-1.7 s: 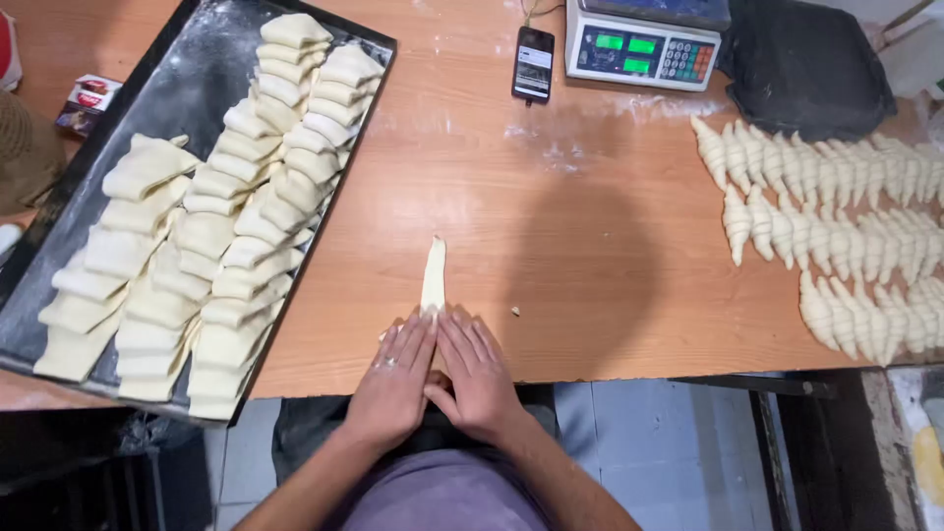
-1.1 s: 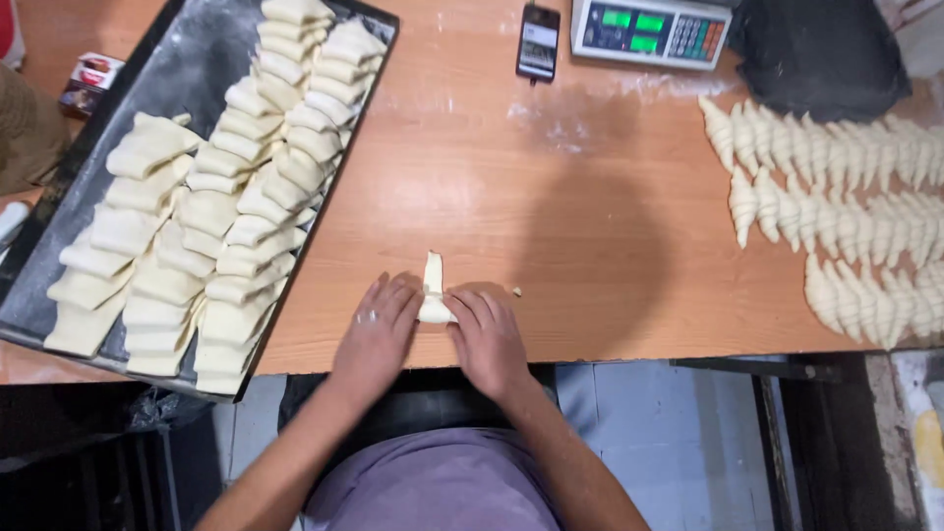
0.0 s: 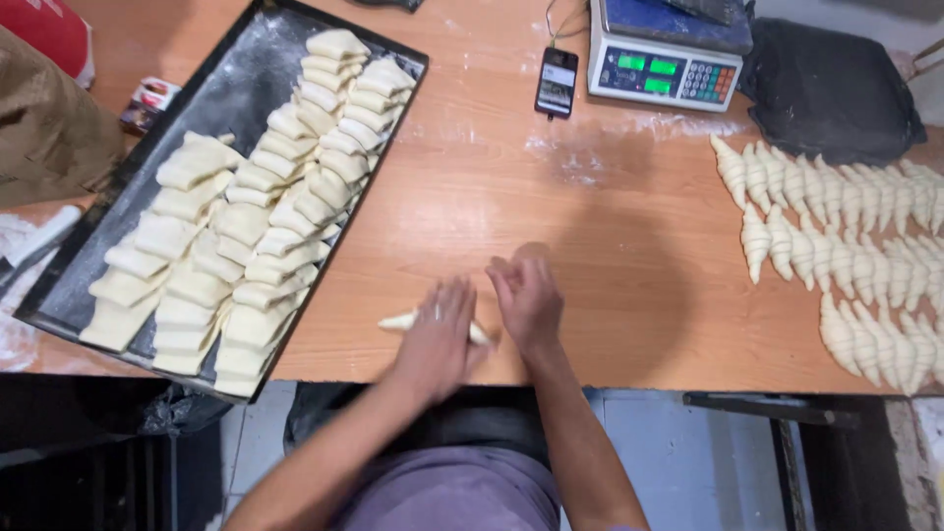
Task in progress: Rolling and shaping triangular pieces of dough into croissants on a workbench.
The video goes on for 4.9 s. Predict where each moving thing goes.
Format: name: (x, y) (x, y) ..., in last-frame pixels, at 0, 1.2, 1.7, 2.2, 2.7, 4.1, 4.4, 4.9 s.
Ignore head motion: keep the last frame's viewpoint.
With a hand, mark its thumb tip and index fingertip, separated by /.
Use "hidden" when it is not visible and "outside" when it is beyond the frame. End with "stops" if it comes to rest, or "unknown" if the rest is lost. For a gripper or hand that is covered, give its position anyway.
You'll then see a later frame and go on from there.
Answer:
croissant dough piece: (434, 324) (697, 147) (721, 175) stops
croissant dough piece: (385, 77) (385, 77) (385, 77) (385, 77) (385, 77) (371, 66) (423, 60) (472, 279)
left hand: (492, 341)/(466, 286) (536, 205)/(527, 181) (547, 167)/(544, 159) (545, 173)/(544, 168) (545, 176)/(542, 171) (422, 157)/(436, 166) (430, 161)/(451, 166) (428, 264)/(479, 258)
right hand: (490, 270)/(513, 277) (689, 156)/(713, 147) (551, 68)/(581, 32) (545, 54)/(583, 18) (545, 54)/(586, 15) (369, 78)/(384, 54) (429, 66)/(448, 24) (459, 320)/(449, 292)

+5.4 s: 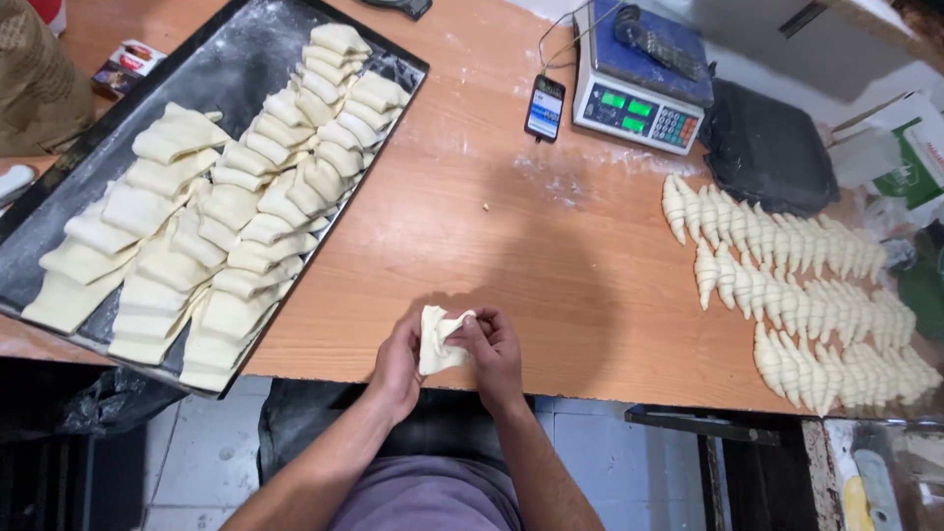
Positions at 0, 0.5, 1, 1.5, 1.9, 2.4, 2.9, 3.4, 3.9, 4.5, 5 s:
croissant dough piece: (443, 339) (441, 331) (460, 351) (428, 321) (544, 408) (528, 324) (442, 287) (443, 298) (450, 302) (443, 319) (438, 329)
left hand: (417, 319)/(444, 317) (394, 276)/(413, 279) (449, 283)/(436, 265) (417, 297)/(416, 276) (520, 404)/(518, 354) (538, 286)/(558, 254) (404, 363)/(418, 338) (425, 343)/(429, 303) (435, 384)/(437, 326) (414, 383)/(426, 346) (427, 341)/(430, 311)
right hand: (471, 318)/(468, 313) (558, 343)/(546, 334) (474, 374)/(472, 384) (514, 357)/(542, 328) (529, 396)/(535, 368) (580, 268)/(582, 241) (455, 358)/(448, 338) (439, 342)/(452, 302) (426, 382)/(454, 326) (447, 379)/(461, 339) (440, 346)/(448, 324)

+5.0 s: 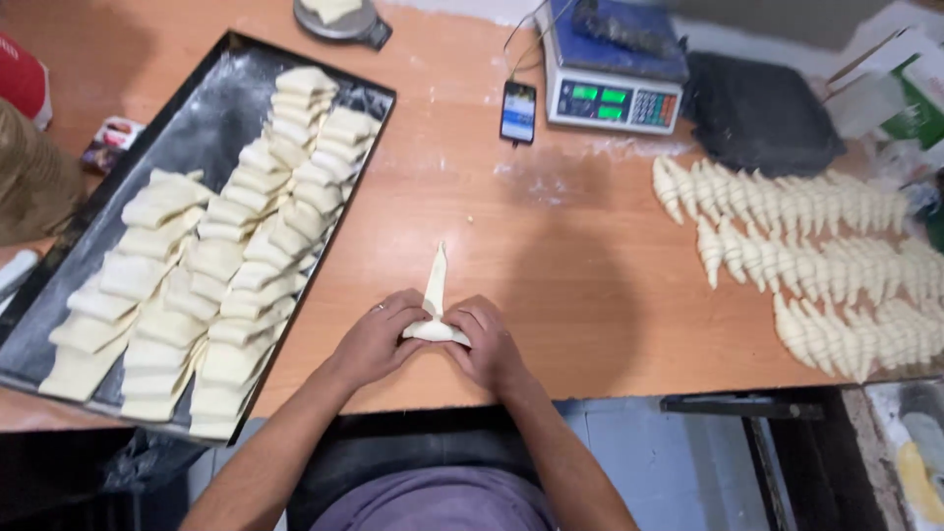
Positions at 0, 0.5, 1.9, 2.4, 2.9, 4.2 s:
croissant dough piece: (435, 327) (439, 297) (426, 359) (455, 273) (559, 230) (657, 164)
croissant dough piece: (351, 125) (351, 125) (351, 125) (351, 125) (351, 125) (340, 81)
left hand: (427, 341)/(428, 310) (438, 323)/(422, 263) (457, 418)/(454, 370) (497, 253)/(464, 232) (483, 210)/(479, 198) (470, 200)/(463, 209)
right hand: (442, 344)/(447, 321) (431, 312)/(455, 262) (434, 307)/(462, 293) (531, 346)/(543, 348) (541, 218)/(539, 222) (354, 97)/(358, 63)

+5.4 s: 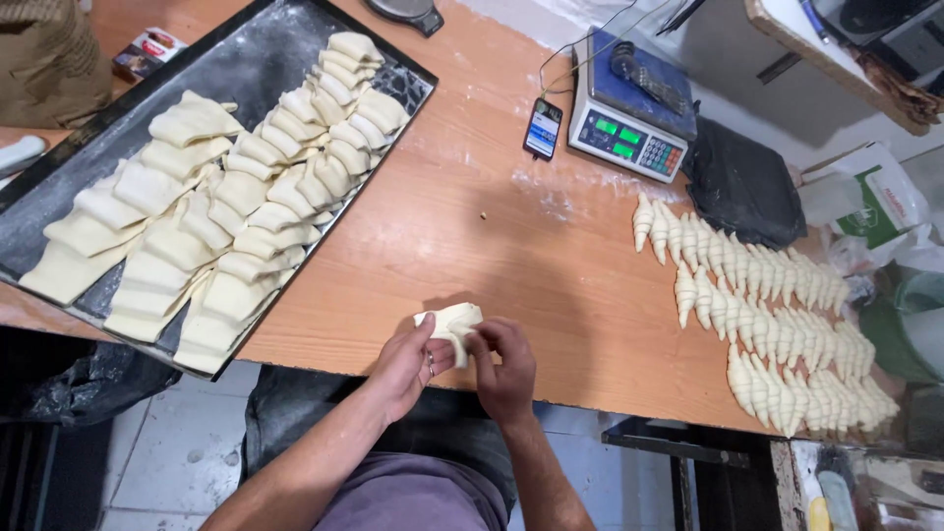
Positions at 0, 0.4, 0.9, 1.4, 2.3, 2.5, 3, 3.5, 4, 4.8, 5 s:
croissant dough piece: (450, 326) (448, 344) (461, 323) (446, 301) (528, 296) (513, 262) (450, 286) (445, 284) (450, 283) (450, 280) (439, 290)
left hand: (427, 310)/(451, 320) (450, 343)/(450, 327) (452, 275)/(462, 273) (404, 251)/(389, 245) (554, 254)/(561, 224) (523, 225)/(531, 203) (401, 347)/(420, 316) (430, 321)/(432, 300) (429, 344)/(434, 282) (437, 316)/(436, 262) (425, 305)/(428, 262)
right hand: (471, 337)/(478, 329) (480, 355)/(468, 348) (505, 349)/(507, 338) (573, 342)/(564, 335) (585, 262)/(594, 225) (569, 235)/(568, 208) (449, 359)/(447, 336) (439, 322)/(450, 300) (424, 339)/(450, 290) (429, 317)/(457, 269) (432, 317)/(452, 279)

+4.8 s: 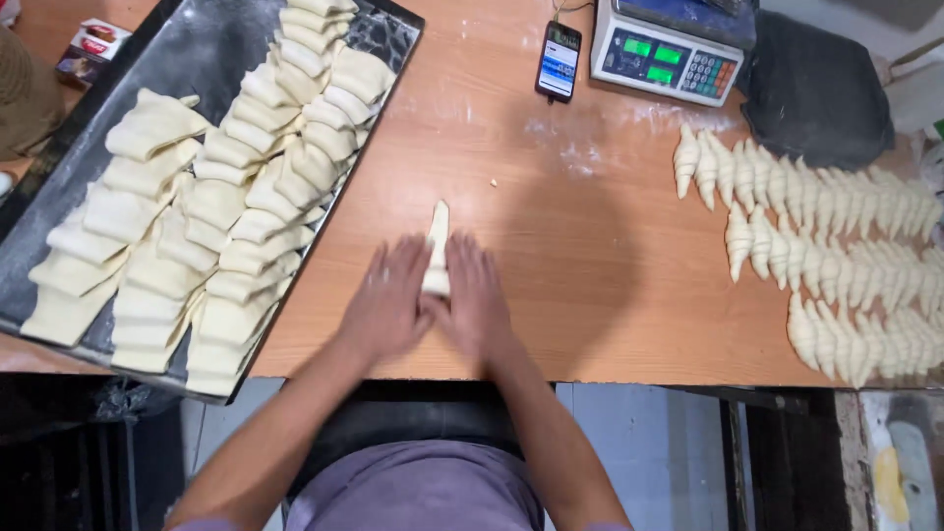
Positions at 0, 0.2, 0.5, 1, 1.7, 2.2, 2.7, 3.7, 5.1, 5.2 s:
croissant dough piece: (437, 273) (426, 285) (431, 312) (423, 302) (425, 333) (413, 338) (445, 249) (656, 159) stops
croissant dough piece: (361, 72) (361, 72) (361, 72) (361, 72) (361, 72) (361, 72) (361, 72) (361, 72) (440, 266) (439, 287)
left hand: (432, 311)/(421, 252) (417, 300)/(414, 254) (413, 336)/(421, 300) (413, 322)/(413, 290) (411, 349)/(415, 318) (469, 374)/(450, 313) (451, 268)/(449, 244) (481, 190)/(475, 186) (408, 271)/(458, 269) (427, 291)/(459, 291)
right hand: (423, 312)/(447, 255) (426, 312)/(442, 268) (443, 338)/(445, 302) (432, 327)/(441, 297) (434, 349)/(440, 321) (462, 275)/(480, 276) (527, 332)/(528, 323) (488, 105)/(481, 82) (432, 322)/(415, 285) (435, 334)/(424, 308)

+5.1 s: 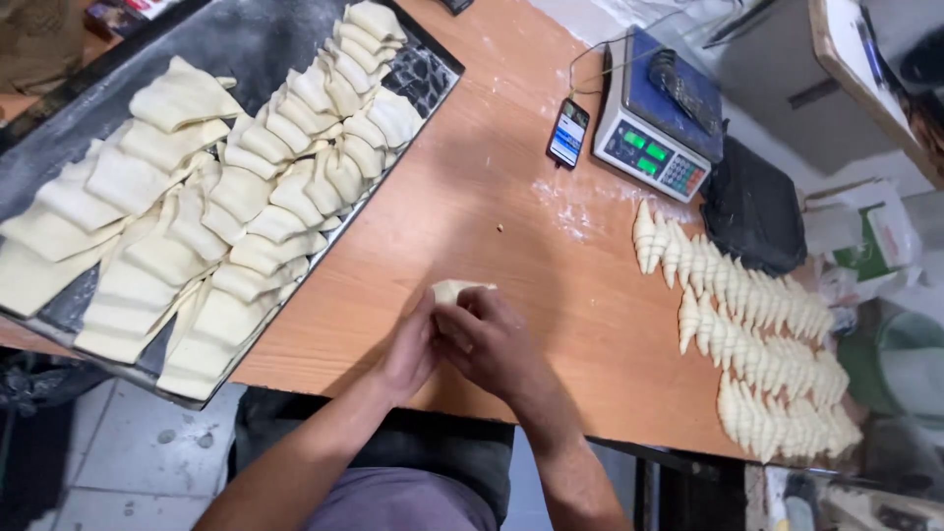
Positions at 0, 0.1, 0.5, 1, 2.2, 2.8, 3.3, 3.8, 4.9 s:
croissant dough piece: (457, 294) (444, 309) (444, 330) (450, 347) (393, 274) (510, 353) (542, 363) (538, 252) (434, 315)
left hand: (425, 290)/(470, 300) (431, 313)/(457, 320) (424, 326)/(444, 324) (456, 346)/(462, 331) (381, 170)/(349, 178) (531, 389)/(545, 345) (643, 393)/(669, 338) (560, 295)/(584, 279) (417, 382)/(427, 356)
right hand: (441, 345)/(439, 307) (436, 358)/(435, 330) (435, 386)/(447, 354) (509, 362)/(508, 347) (565, 426)/(548, 421) (520, 404)/(557, 393) (668, 377)/(692, 347) (607, 304)/(621, 289) (434, 393)/(441, 365)

